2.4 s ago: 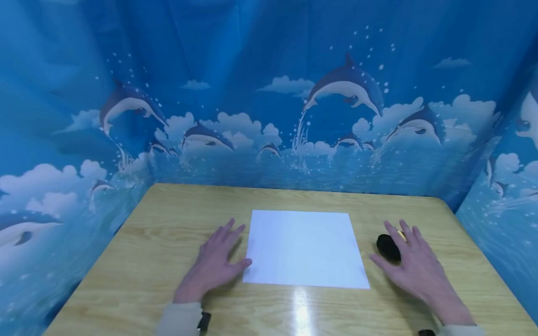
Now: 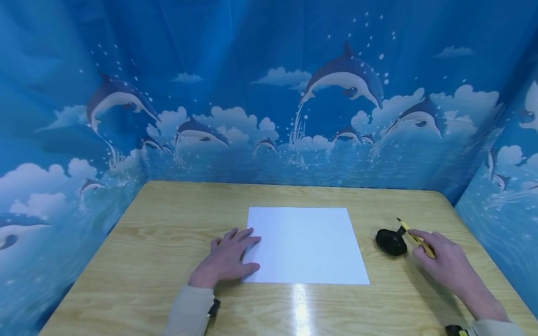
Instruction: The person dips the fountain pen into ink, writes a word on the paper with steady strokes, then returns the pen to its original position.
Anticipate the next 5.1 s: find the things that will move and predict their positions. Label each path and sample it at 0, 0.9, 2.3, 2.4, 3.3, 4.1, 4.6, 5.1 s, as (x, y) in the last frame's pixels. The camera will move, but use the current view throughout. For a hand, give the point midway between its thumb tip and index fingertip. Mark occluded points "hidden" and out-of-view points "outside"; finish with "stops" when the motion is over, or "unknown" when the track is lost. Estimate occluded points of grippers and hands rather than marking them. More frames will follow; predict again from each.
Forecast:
yellow fountain pen: (418, 240) (409, 245) (413, 249) (412, 248) (411, 247) (411, 246) (408, 243) (386, 236)
right hand: (413, 239) (408, 245) (401, 246) (400, 245) (395, 245) (393, 244) (387, 235) (365, 228)

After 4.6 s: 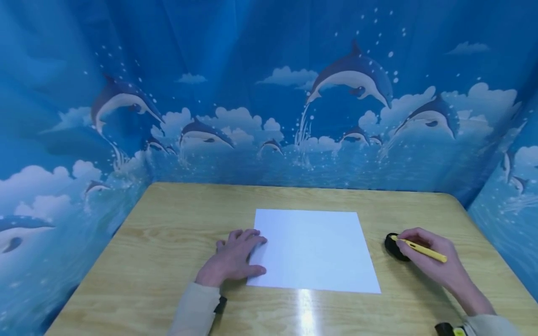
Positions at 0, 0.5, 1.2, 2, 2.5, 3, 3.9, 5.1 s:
yellow fountain pen: (419, 248) (396, 241) (365, 239) (331, 233) (316, 229) (304, 228) (288, 226) (287, 228)
right hand: (397, 239) (374, 232) (342, 233) (313, 231) (300, 229) (289, 229) (273, 228) (273, 231)

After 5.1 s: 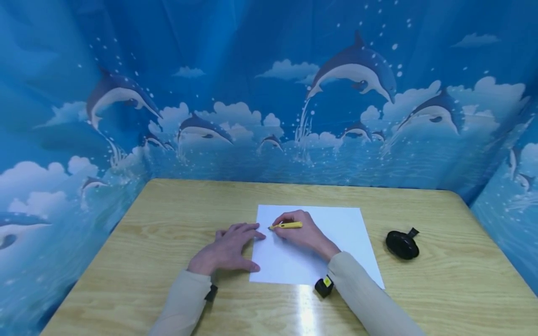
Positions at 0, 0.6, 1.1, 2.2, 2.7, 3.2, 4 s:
yellow fountain pen: (287, 226) (291, 226) (294, 226) (304, 226) (307, 227) (310, 227) (317, 230)
right hand: (272, 229) (277, 229) (280, 230) (290, 231) (293, 231) (297, 231) (303, 232)

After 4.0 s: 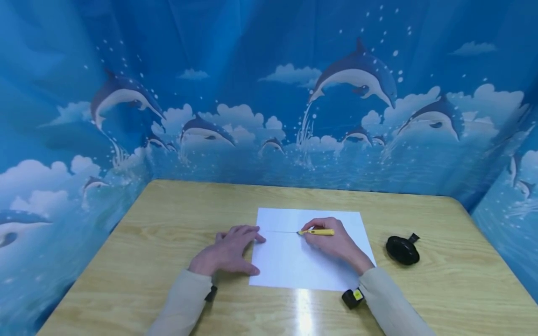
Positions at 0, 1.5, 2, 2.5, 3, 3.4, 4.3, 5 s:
yellow fountain pen: (317, 232) (324, 232) (328, 233) (332, 234) (335, 234) (335, 234) (341, 236) (348, 236)
right hand: (303, 234) (309, 234) (315, 235) (318, 236) (320, 236) (321, 236) (327, 237) (333, 237)

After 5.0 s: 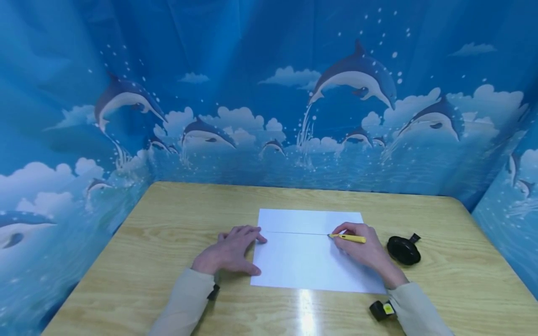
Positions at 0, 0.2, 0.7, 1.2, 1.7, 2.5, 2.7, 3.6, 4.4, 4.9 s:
yellow fountain pen: (348, 237) (349, 238) (353, 238) (356, 238) (361, 239) (364, 240) (367, 240) (372, 239) (376, 238) (354, 226)
right hand: (333, 238) (335, 238) (338, 238) (341, 238) (346, 238) (351, 238) (353, 238) (359, 238) (363, 234) (338, 221)

